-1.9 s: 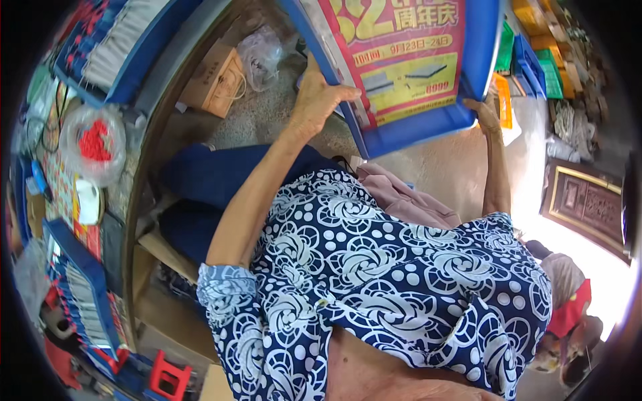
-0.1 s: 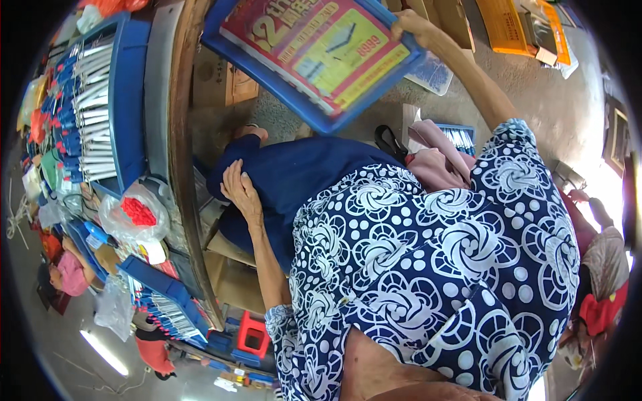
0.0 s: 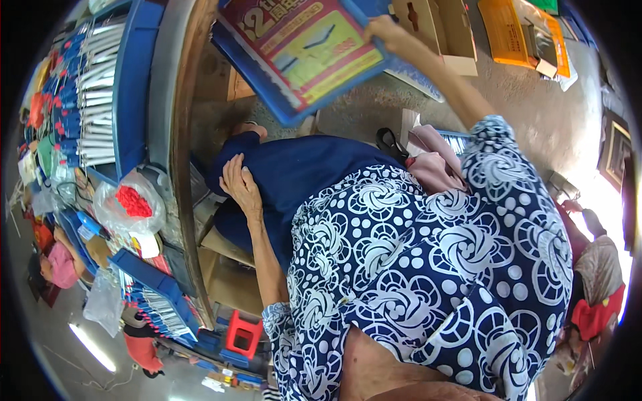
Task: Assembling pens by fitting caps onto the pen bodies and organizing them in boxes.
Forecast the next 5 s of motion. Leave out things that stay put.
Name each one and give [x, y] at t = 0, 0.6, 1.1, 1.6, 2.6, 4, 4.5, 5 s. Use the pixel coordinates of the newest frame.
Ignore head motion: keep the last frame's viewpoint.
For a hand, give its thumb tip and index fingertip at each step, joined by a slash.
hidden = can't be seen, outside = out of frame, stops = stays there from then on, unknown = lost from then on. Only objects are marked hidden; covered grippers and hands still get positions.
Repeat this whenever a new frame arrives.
blue plastic tray lined with a flyer: [301, 42] [255, 51] hidden hidden hidden [220, 132] stops
left hand: [243, 173]/[240, 159] [266, 188]/[254, 172] [267, 183]/[255, 165] [231, 265]/[202, 242] [230, 379]/[204, 375] outside outside [282, 389]/[270, 389]
right hand: [363, 44]/[357, 40] [239, 103]/[236, 95] [235, 105]/[233, 100] [269, 97]/[265, 98] [172, 243]/[157, 235] [170, 352]/[114, 338] [174, 352]/[128, 337] [195, 345]/[171, 326]

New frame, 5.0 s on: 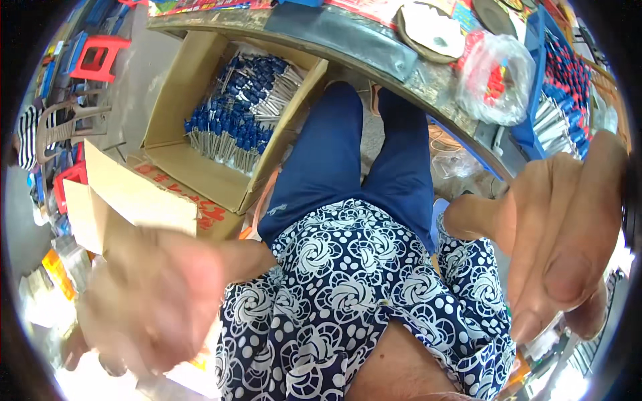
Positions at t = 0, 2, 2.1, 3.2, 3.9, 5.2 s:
blue and silver pen body: hidden hidden hidden [328, 108] [326, 149] [397, 23]
left hand: [107, 340]/[83, 322] [220, 81]/[216, 76] [218, 81]/[214, 75] [311, 99]/[328, 87] [334, 143]/[334, 126] [410, 30]/[415, 21]
right hand: [547, 197]/[528, 72] [377, 150]/[373, 150] [376, 150]/[373, 150] [389, 153]/[382, 148] [477, 112]/[470, 98] [471, 63]/[472, 60]

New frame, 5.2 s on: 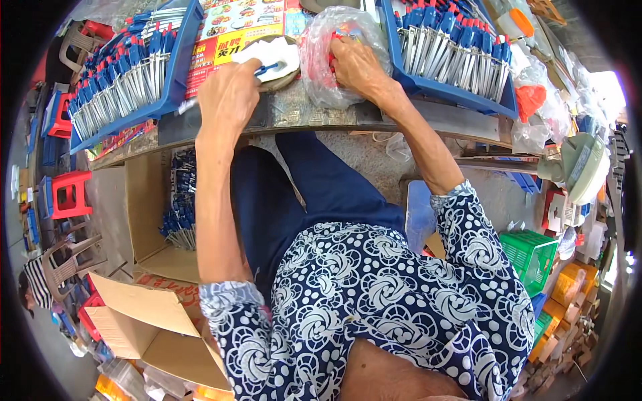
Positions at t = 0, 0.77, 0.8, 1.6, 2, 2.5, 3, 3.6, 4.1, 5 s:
blue and silver pen body: [239, 78] [240, 57] [240, 56] [274, 144] [259, 157] [248, 158] [240, 170] [244, 189] [252, 204] [258, 214]
small red cap: hidden hidden hidden [313, 73] [269, 111] [256, 125] [261, 136] [267, 151] [273, 180] [282, 191]
left hand: [251, 76]/[253, 64] [256, 62]/[266, 58] [259, 62]/[268, 57] [266, 120]/[263, 104] [253, 146]/[254, 131] [246, 157]/[248, 143] [248, 168]/[244, 153] [257, 176]/[250, 166] [260, 204]/[258, 195] [272, 207]/[269, 199]
right hand: [335, 55]/[336, 52] [336, 57]/[334, 52] [336, 57]/[333, 51] [315, 79]/[312, 61] [278, 110]/[269, 103] [261, 120]/[253, 118] [264, 131]/[256, 130] [267, 145]/[261, 145] [276, 170]/[269, 174] [284, 185]/[281, 188]

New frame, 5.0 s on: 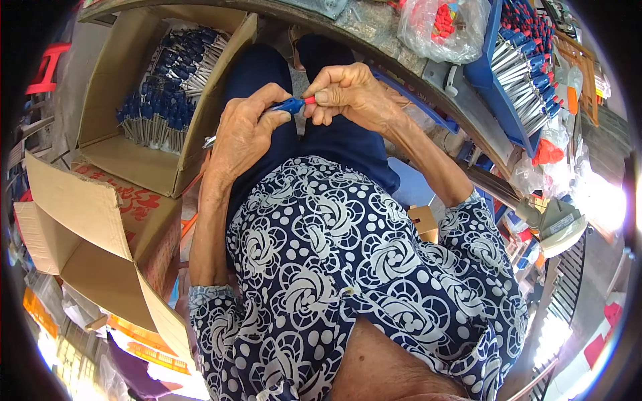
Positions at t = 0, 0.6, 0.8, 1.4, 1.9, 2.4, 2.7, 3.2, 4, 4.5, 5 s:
blue and silver pen body: [263, 116] [256, 119] [258, 122] [263, 124] [173, 204] [79, 282] [112, 258] [133, 249] hidden hidden hidden
small red cap: [309, 100] [301, 103] [304, 106] [307, 110] [180, 139] [66, 258] [105, 237] [132, 231] hidden hidden hidden
left hand: [285, 114]/[285, 103] [276, 116]/[276, 106] [277, 120]/[276, 111] [283, 119]/[280, 111] [187, 209]/[160, 166] [81, 280]/[71, 263] [119, 255]/[111, 244] [139, 248]/[128, 237] [110, 254]/[100, 245] [33, 156]/[29, 135] [142, 43]/[146, 40]
right hand: [316, 95]/[308, 97] [307, 101]/[298, 100] [307, 108]/[302, 109] [305, 113]/[301, 114] [318, 124]/[313, 121] [316, 116]/[313, 115] [319, 118]/[318, 116] [322, 116]/[322, 114] [324, 114]/[322, 112] [232, 186]/[208, 176] unknown

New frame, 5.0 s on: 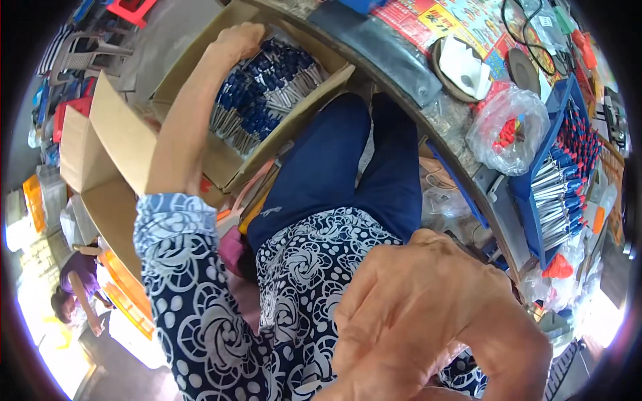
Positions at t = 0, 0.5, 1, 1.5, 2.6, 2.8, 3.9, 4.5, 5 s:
blue and silver pen body: hidden hidden hidden [244, 54] [422, 37] [435, 34] [447, 45] [399, 84] [414, 120]
left hand: [251, 44]/[254, 42] [263, 74]/[264, 71] [271, 67]/[269, 66] [252, 50]/[243, 48] [434, 49]/[447, 49] [445, 59]/[446, 59] [442, 52]/[456, 43] [401, 90]/[404, 72] [421, 125]/[423, 104]
right hand: outside [300, 147]/[292, 133] [349, 171]/[351, 169] [355, 170]/[354, 166] [352, 171]/[346, 167] [351, 169]/[346, 165] [487, 153]/[486, 145] [488, 112]/[490, 107] [502, 135]/[500, 127]

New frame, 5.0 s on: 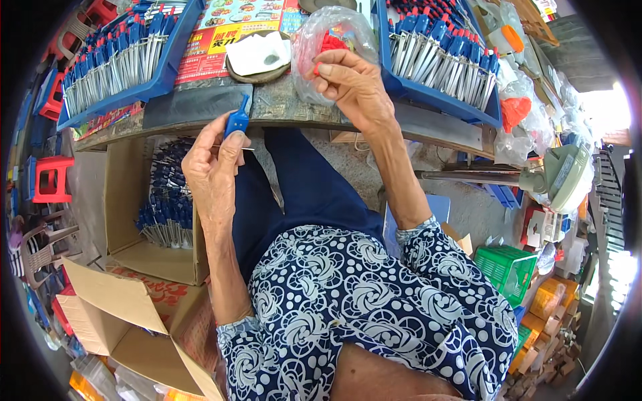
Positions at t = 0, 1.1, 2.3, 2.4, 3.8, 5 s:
blue and silver pen body: [236, 132] [253, 155] [241, 168] [240, 169] [246, 198] [249, 212]
small red cap: [317, 70] [269, 111] [268, 130] [268, 131] [275, 176] [282, 190]
left hand: [240, 132]/[235, 114] [253, 152]/[251, 133] [253, 161]/[250, 143] [251, 163]/[248, 145] [261, 194]/[262, 181] [264, 207]/[264, 193]
right hand: [325, 65]/[319, 61] [279, 103]/[269, 99] [273, 129]/[268, 126] [273, 131]/[268, 128] [280, 172]/[275, 175] [281, 193]/[281, 193]

